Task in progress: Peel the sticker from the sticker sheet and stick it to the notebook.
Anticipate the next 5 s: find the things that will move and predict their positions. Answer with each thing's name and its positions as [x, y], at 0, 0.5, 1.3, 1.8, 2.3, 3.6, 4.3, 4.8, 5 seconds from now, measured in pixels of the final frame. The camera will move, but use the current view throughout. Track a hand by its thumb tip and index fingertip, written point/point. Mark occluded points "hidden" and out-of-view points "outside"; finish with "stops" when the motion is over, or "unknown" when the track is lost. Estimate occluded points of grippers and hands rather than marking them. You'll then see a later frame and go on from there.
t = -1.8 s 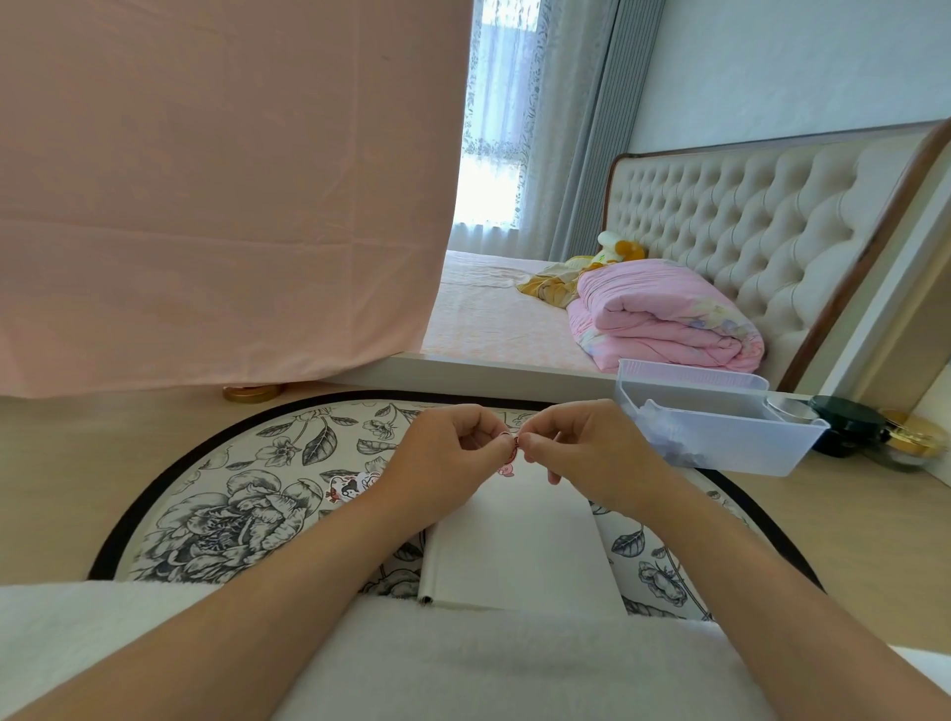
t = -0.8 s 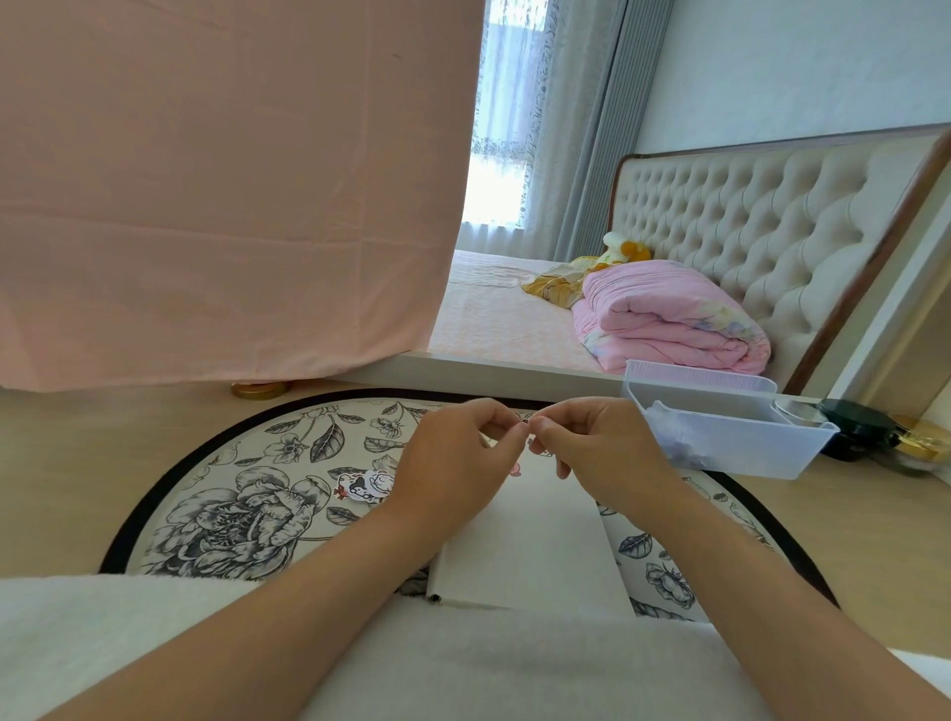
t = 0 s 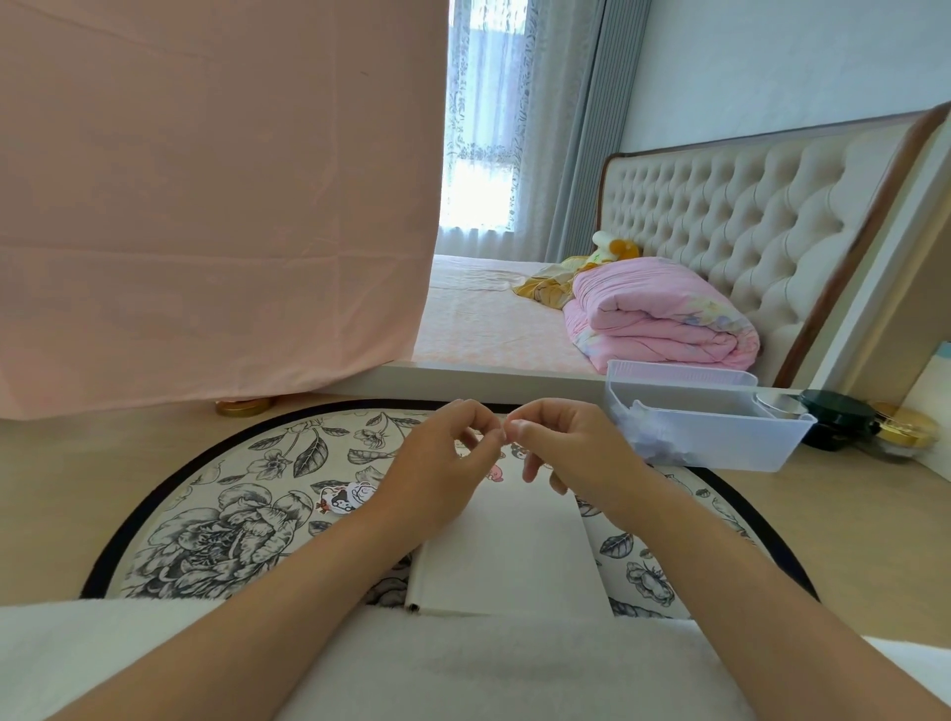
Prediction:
small red-brown cartoon sticker: [502, 425] [529, 408] [584, 399] [519, 415] [519, 405] [541, 423] [515, 471] stops
left hand: [498, 430]/[499, 445] [519, 408]/[527, 419] [558, 394]/[565, 417] [498, 411]/[505, 434] [493, 387]/[509, 412] [503, 436]/[508, 413] [506, 471]/[503, 440] [504, 474]/[519, 477] [502, 471]/[518, 471]
right hand: [507, 426]/[502, 435] [530, 405]/[529, 414] [674, 382]/[670, 383] [529, 434]/[530, 410] [529, 408]/[532, 408] [545, 415]/[550, 432] [513, 456]/[546, 475] [512, 459]/[527, 458] [532, 467]/[525, 444]

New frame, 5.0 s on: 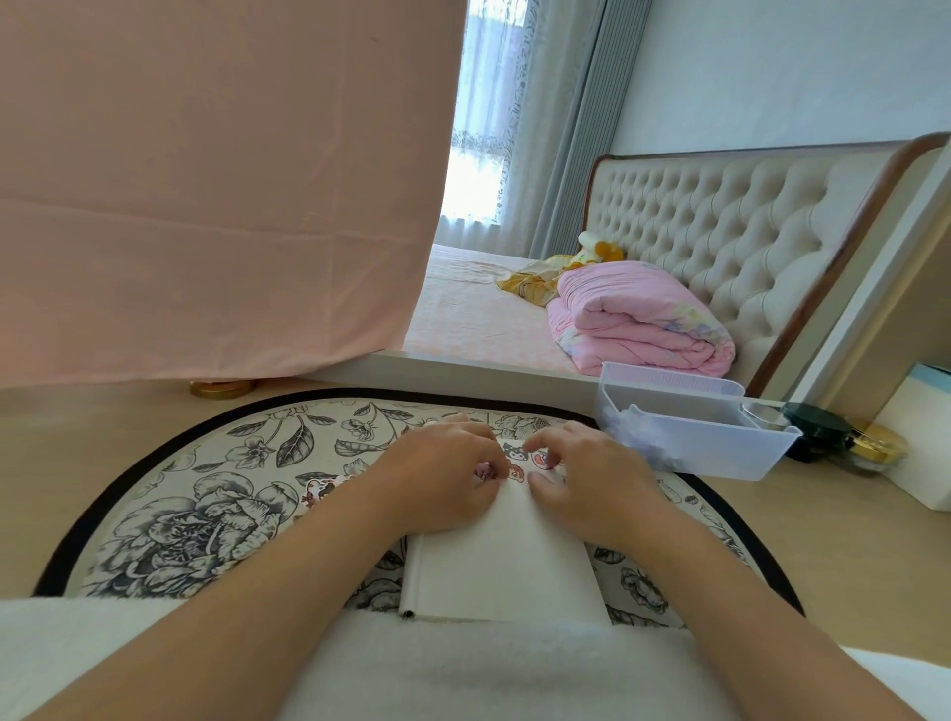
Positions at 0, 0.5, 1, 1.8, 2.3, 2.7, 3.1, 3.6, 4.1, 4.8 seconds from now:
left hand: [498, 470]/[513, 470] [515, 486]/[518, 448] [518, 489]/[498, 479] [509, 503]/[512, 478] [516, 497]/[515, 449] [518, 501]/[505, 470] [501, 491]/[505, 474] [329, 474]/[345, 448] [329, 494]/[342, 472] [338, 469]/[341, 460]
right hand: [528, 467]/[520, 443] [542, 503]/[510, 468] [543, 503]/[524, 478] [535, 510]/[510, 492] [533, 512]/[513, 467] [541, 511]/[521, 488] [543, 514]/[521, 499] [418, 483]/[396, 462] [342, 488]/[348, 462] [354, 466]/[358, 459]

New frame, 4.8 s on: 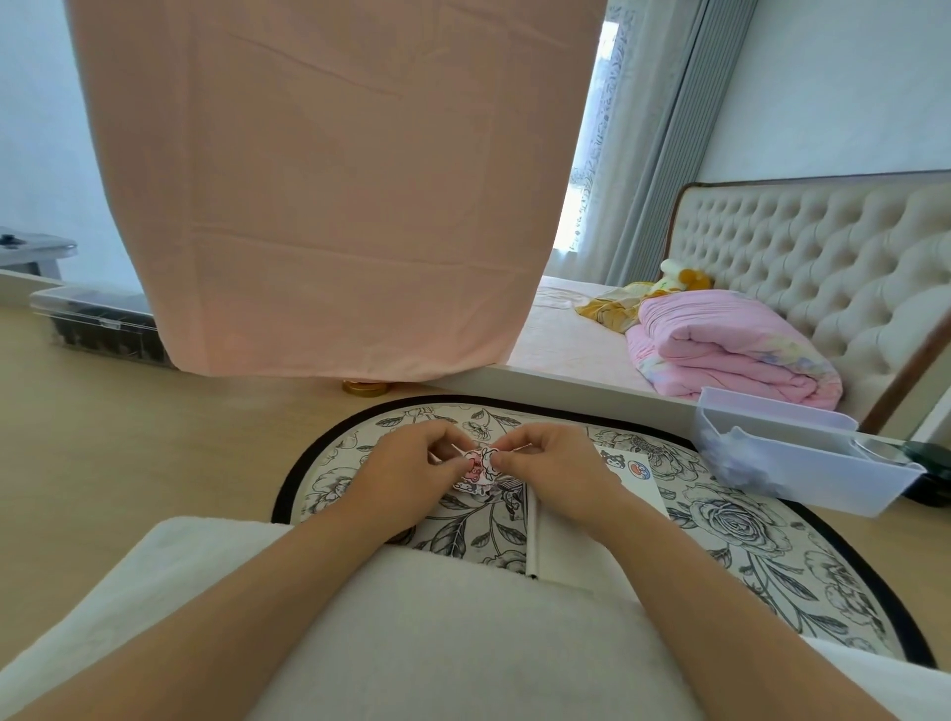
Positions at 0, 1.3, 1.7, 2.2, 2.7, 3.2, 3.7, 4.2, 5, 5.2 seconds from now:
black-and-white cartoon sticker: [483, 459] [603, 441] [629, 451] [616, 445] [614, 448] [616, 449] [619, 447] [624, 442] [621, 445] [622, 438]
left hand: [473, 457]/[477, 449] [601, 434]/[603, 435] [624, 447]/[623, 455] [608, 440]/[611, 446] [609, 443]/[612, 451] [609, 443]/[615, 452] [614, 443]/[616, 453] [618, 435]/[613, 441] stops
right hand: [488, 455]/[490, 450] [613, 437]/[608, 444] [631, 448]/[631, 454] [626, 439]/[616, 450] [622, 441]/[615, 455] [621, 442]/[621, 453] [624, 443]/[616, 457] [625, 434]/[617, 448] stops

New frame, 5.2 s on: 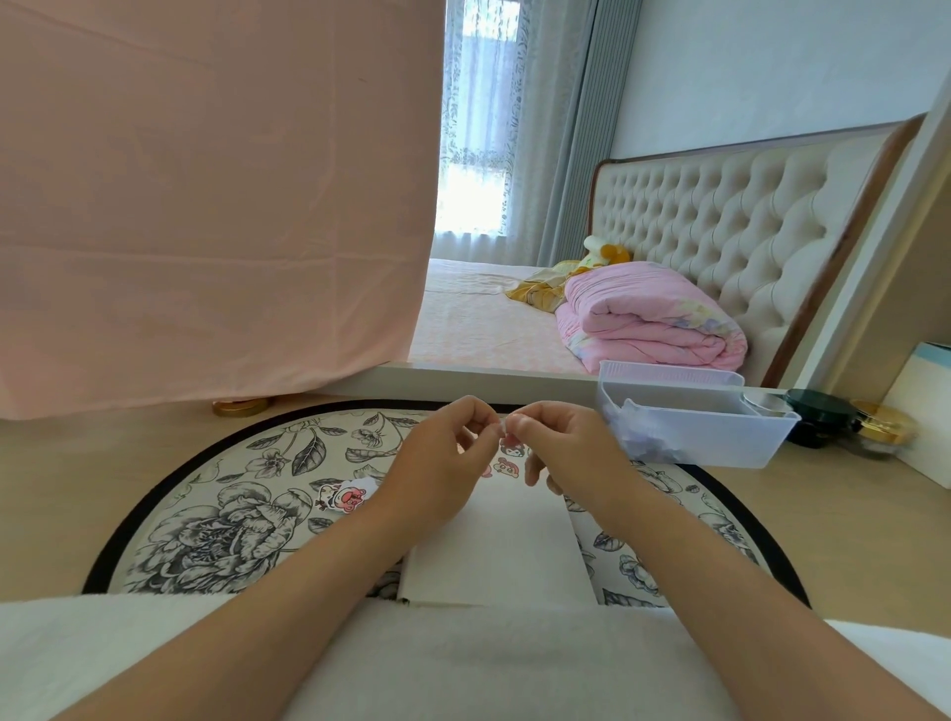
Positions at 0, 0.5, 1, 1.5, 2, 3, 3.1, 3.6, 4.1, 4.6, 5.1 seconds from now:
black-and-white cartoon sticker: [502, 430] [518, 405] [568, 387] [554, 407] [511, 411] [523, 424] [524, 437] [505, 404] [530, 416] [535, 474] [537, 477]
translucent sticker backing: hidden hidden [595, 382] [635, 386] hidden hidden hidden hidden hidden hidden hidden
left hand: [498, 424]/[500, 438] [505, 407]/[524, 415] [568, 387]/[574, 401] [541, 411]/[548, 425] [496, 419]/[504, 431] [501, 389]/[507, 405] [519, 410]/[519, 415] [495, 394]/[497, 401] [513, 412]/[519, 407] [518, 473]/[519, 451] [517, 473]/[521, 446]
right hand: [510, 421]/[501, 433] [529, 399]/[524, 416] [614, 369]/[608, 384] [648, 382]/[642, 372] [533, 408]/[532, 388] [530, 421]/[533, 433] [528, 433]/[535, 445] [536, 411]/[529, 392] [542, 412]/[540, 421] [532, 463]/[562, 484] [538, 470]/[559, 490]

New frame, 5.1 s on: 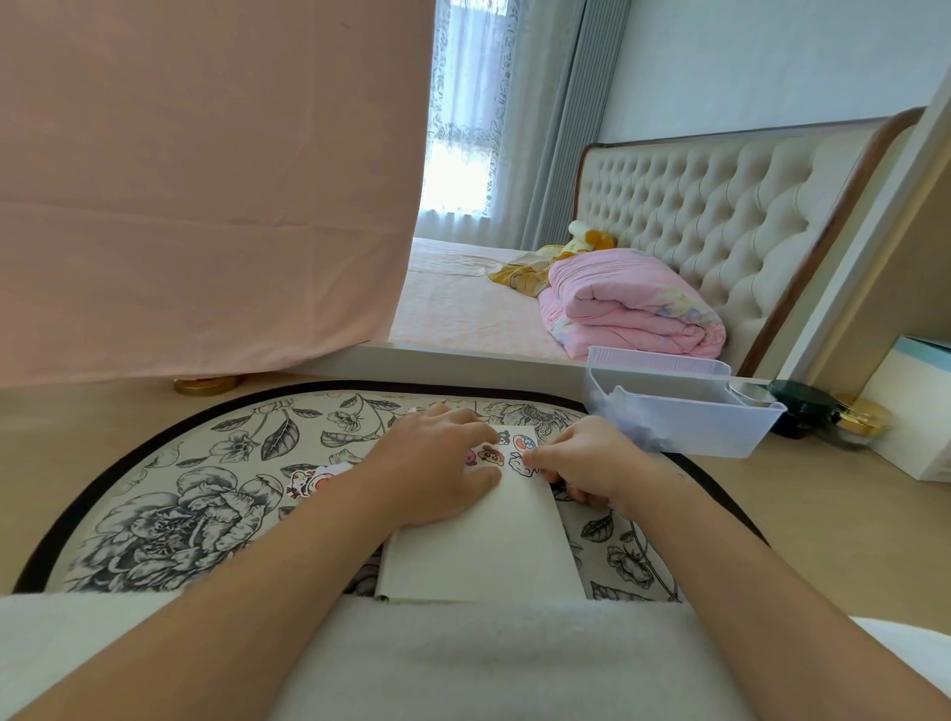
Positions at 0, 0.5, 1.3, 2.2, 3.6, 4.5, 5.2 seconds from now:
red and pink cartoon sticker: [325, 484] [325, 484] [325, 484] [325, 484] [330, 478] [331, 434] [337, 447]
left hand: [503, 460]/[507, 432] [491, 459]/[525, 459] [525, 483]/[542, 457] [522, 494]/[528, 439] [327, 476]/[336, 452] [330, 440]/[324, 442] [332, 429]/[336, 439]
right hand: [524, 457]/[545, 478] [539, 451]/[533, 445] [543, 490]/[531, 479] [558, 502]/[537, 483] [323, 473]/[333, 451] [345, 430]/[339, 440] [346, 433]/[337, 447]

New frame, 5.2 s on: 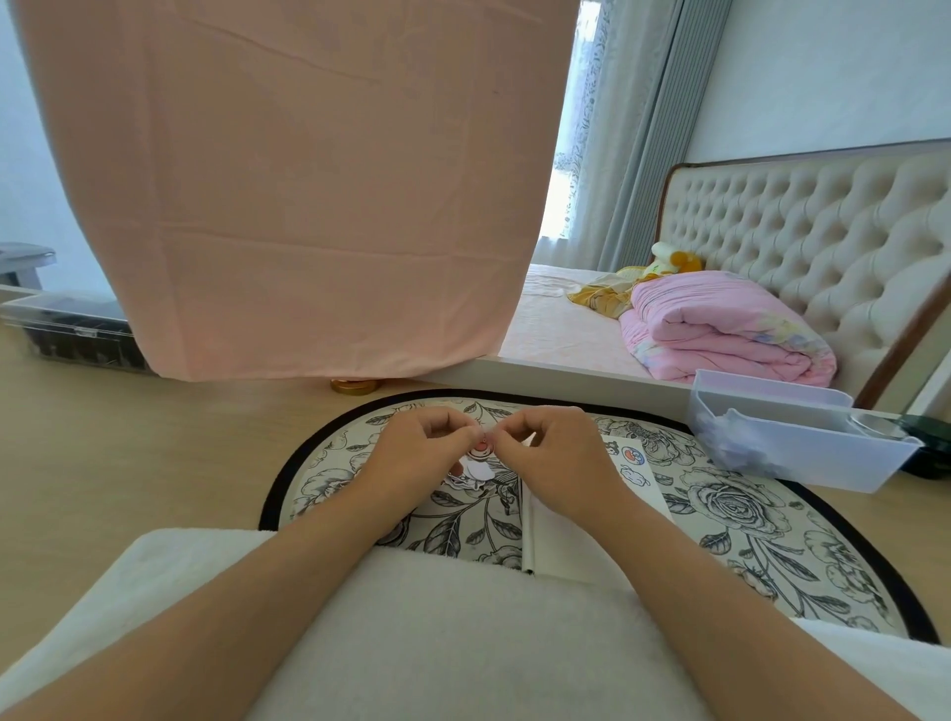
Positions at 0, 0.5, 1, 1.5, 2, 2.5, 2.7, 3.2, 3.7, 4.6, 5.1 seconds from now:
red and pink cartoon sticker: [483, 443] [483, 431] [487, 439] [489, 445] [490, 440] [493, 432] [501, 430] [499, 426] [543, 412] [666, 416] [618, 413]
left hand: [479, 428]/[484, 436] [476, 423]/[478, 429] [485, 431]/[487, 438] [484, 438]/[487, 445] [485, 433]/[490, 439] [489, 423]/[477, 407] [497, 423]/[500, 428] [492, 420]/[501, 439] [543, 413]/[545, 425] [646, 426]/[659, 435] [609, 420]/[621, 429]
right hand: [492, 432]/[485, 443] [486, 418]/[484, 435] [488, 427]/[490, 444] [494, 434]/[494, 450] [495, 434]/[492, 450] [501, 419]/[496, 438] [504, 417]/[494, 432] [503, 418]/[495, 438] [548, 407]/[543, 415] [762, 400]/[759, 390] [623, 434]/[629, 422]

